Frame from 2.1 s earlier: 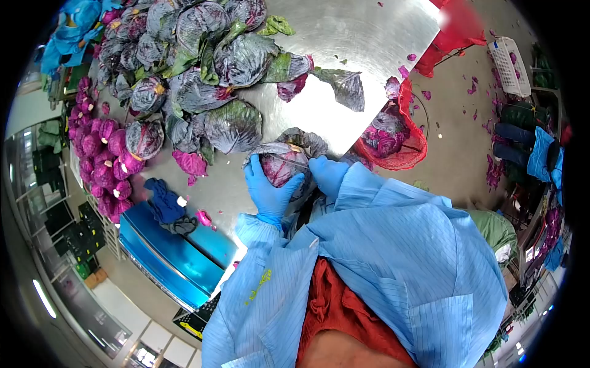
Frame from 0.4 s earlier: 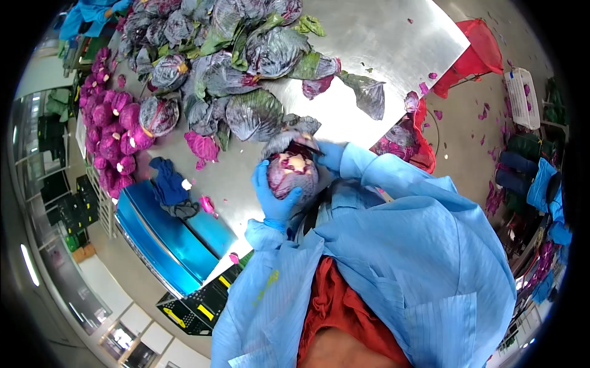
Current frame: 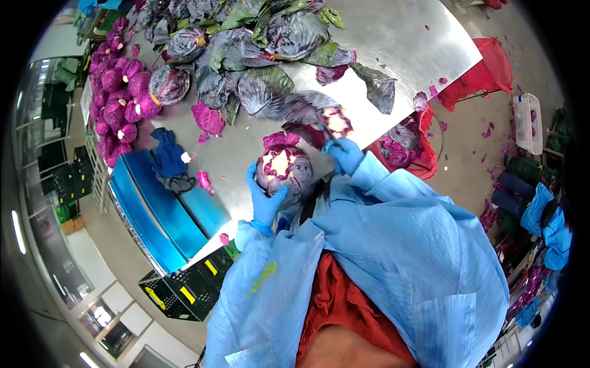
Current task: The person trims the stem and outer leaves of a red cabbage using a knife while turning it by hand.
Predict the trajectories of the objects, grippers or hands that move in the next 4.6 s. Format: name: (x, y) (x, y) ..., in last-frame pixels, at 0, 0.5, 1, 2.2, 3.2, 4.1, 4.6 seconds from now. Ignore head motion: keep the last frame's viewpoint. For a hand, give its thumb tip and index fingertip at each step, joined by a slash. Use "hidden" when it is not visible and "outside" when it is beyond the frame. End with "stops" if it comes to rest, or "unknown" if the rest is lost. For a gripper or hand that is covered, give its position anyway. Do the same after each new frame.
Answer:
red cabbage head: (284, 171) (281, 180) (281, 166) (282, 162) (285, 159) (286, 161) (274, 170)
small trimming knife: (329, 134) (422, 151) (296, 160) hidden (305, 143) (302, 118) (354, 92)
cabbage stem end with outer leaves: (323, 120) (402, 150) hidden hidden hidden hidden hidden
left hand: (286, 189)/(256, 164) (280, 189)/(253, 177) (286, 171)/(257, 167) (295, 163)/(261, 151) (303, 154)/(263, 144) (302, 166)/(266, 149) (278, 179)/(247, 164)
right hand: (330, 149)/(326, 153) (415, 163)/(417, 158) (308, 171)/(305, 145) (311, 174)/(313, 169) (309, 157)/(313, 154) (304, 129)/(311, 129) (347, 102)/(350, 105)

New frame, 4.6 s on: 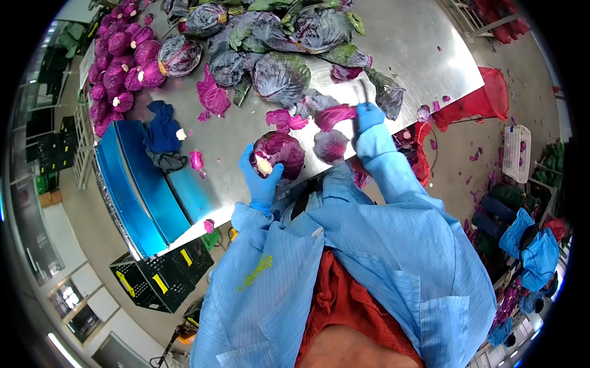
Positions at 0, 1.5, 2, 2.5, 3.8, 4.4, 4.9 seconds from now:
red cabbage head: (278, 155) (297, 153) (298, 152) (285, 154) (293, 145) stops
small trimming knife: (364, 95) hidden (294, 119) (360, 103) (305, 134) (301, 128) (298, 138)
long magenta cabbage leaf: (335, 115) (356, 104) stops
left hand: (282, 165)/(251, 147) (310, 169)/(286, 130) (308, 171)/(285, 130) (290, 166)/(261, 137) (292, 164)/(273, 129) (299, 142)/(267, 124) (298, 141)/(270, 121)
right hand: (356, 103)/(357, 107) (302, 150)/(300, 133) (307, 129)/(308, 124) (358, 117)/(358, 117) (318, 144)/(317, 140) (312, 137)/(312, 132) (312, 149)/(314, 146)

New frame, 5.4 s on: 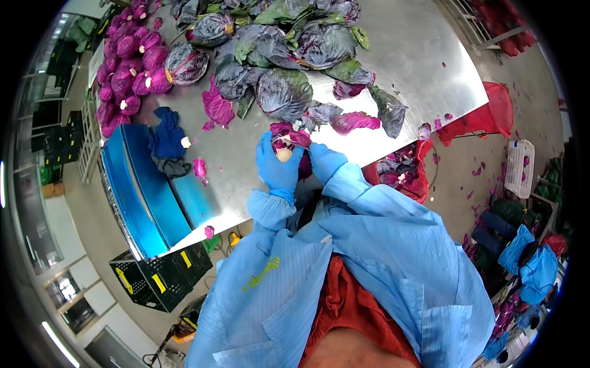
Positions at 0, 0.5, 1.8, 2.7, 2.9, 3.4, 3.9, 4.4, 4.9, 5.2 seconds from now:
red cabbage head: (290, 154) (290, 154) (300, 158) (305, 158) (300, 158) (283, 165) (301, 166) (309, 162) stops
small trimming knife: (297, 144) (296, 141) (314, 150) (335, 129) (340, 127) (355, 146) (437, 176) (316, 156) (321, 156) (329, 132)
magenta cabbage leaf strip: hidden hidden hidden (326, 138) (327, 140) (333, 152) (422, 178) (415, 175) stops
left hand: (299, 147)/(270, 133) (300, 144)/(269, 133) (311, 175)/(283, 140) (315, 174)/(287, 138) (309, 178)/(286, 140) (282, 162)/(260, 147) (311, 171)/(280, 140) (321, 175)/(294, 141) (328, 176)/(299, 140) (320, 179)/(291, 144)
right hand: (314, 158)/(314, 155) (310, 153)/(312, 149) (323, 170)/(325, 142) (336, 142)/(338, 140) (339, 140)/(335, 140) (351, 158)/(349, 156) (427, 187)/(440, 182) (326, 177)/(334, 148) (327, 171)/(333, 150) (332, 153)/(334, 150)

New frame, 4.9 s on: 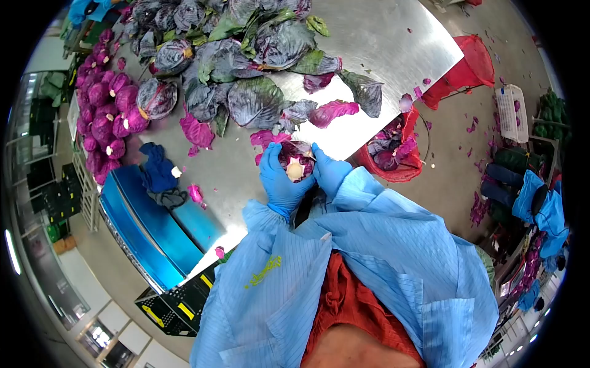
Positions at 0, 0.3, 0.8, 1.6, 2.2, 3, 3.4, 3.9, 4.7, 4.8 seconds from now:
red cabbage head: (296, 162) (293, 164) (295, 165) (293, 171) (291, 173) (283, 168) (279, 168) (274, 163) (288, 162) (287, 161)
small trimming knife: (305, 155) (308, 129) (303, 124) (298, 140) (310, 118) (300, 138) (294, 150) (370, 139) hidden hidden
left hand: (316, 174)/(278, 146) (309, 178)/(272, 151) (309, 180)/(273, 153) (307, 185)/(268, 160) (306, 186)/(265, 164) (296, 175)/(255, 158) (293, 179)/(254, 154) (279, 171)/(244, 160) (304, 182)/(260, 152) (298, 173)/(258, 147)
right hand: (315, 168)/(316, 145) (316, 149)/(318, 145) (302, 133)/(306, 129) (301, 161)/(303, 142) (311, 135)/(313, 138) (303, 175)/(286, 140) (295, 174)/(286, 149) (368, 149)/(369, 134) (323, 155)/(311, 144) (325, 162)/(316, 154)

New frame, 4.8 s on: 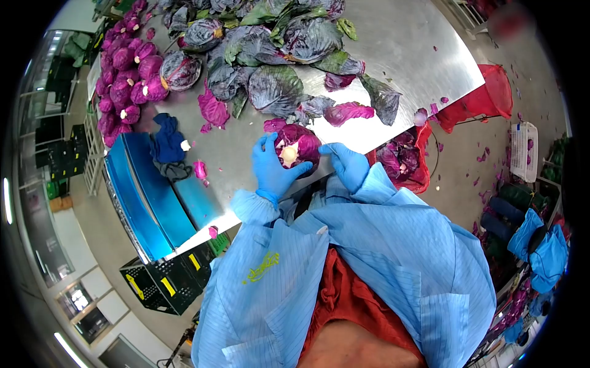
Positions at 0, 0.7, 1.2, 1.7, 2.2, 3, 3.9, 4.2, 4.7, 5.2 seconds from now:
red cabbage head: (296, 150) (299, 148) (300, 148) (300, 145) (302, 147) (302, 148) (291, 164) (288, 171) (278, 172) (278, 160)
small trimming knife: hidden (311, 152) (310, 149) (312, 142) (314, 145) (331, 117) (310, 133) (347, 116) (387, 155) (333, 146)
torn magenta cabbage leaf: hidden hidden hidden hidden hidden hidden (298, 132) (326, 133) (373, 140) (399, 161)
left hand: (305, 164)/(271, 132) (310, 154)/(279, 130) (309, 149)/(279, 130) (310, 144)/(278, 128) (312, 147)/(280, 129) (314, 149)/(284, 131) (299, 167)/(265, 150) (289, 169)/(268, 151) (255, 173)/(268, 161) (254, 158)/(279, 152)
right hand: (333, 157)/(325, 148) (318, 162)/(320, 157) (322, 158)/(328, 156) (323, 153)/(327, 151) (324, 156)/(327, 153) (334, 119)/(337, 122) (307, 142)/(309, 136) (332, 128)/(331, 131) (390, 133)/(389, 131) (332, 159)/(336, 140)

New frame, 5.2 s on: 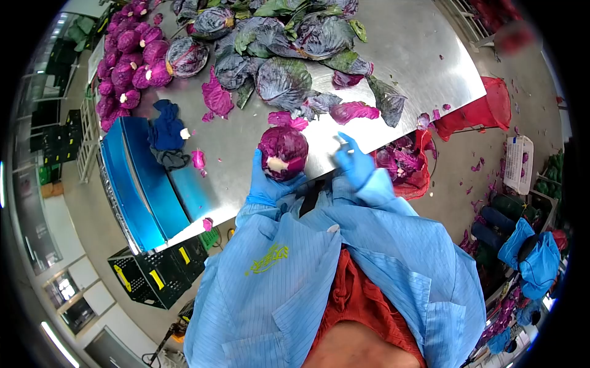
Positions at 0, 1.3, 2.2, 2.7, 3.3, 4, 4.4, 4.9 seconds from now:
red cabbage head: (282, 153) (283, 142) (281, 141) (279, 140) (282, 140) (287, 148) (286, 151) (283, 154)
small trimming knife: (339, 143) (297, 143) hidden hidden hidden (292, 125) (324, 113) (422, 149)
left hand: (258, 149)/(283, 145) (296, 146)/(262, 128) (292, 143)/(261, 127) (291, 138)/(258, 128) (295, 138)/(263, 124) (301, 155)/(270, 130) (296, 151)/(256, 146) (285, 156)/(266, 140)
right hand: (338, 155)/(342, 137) (304, 150)/(309, 148) unknown

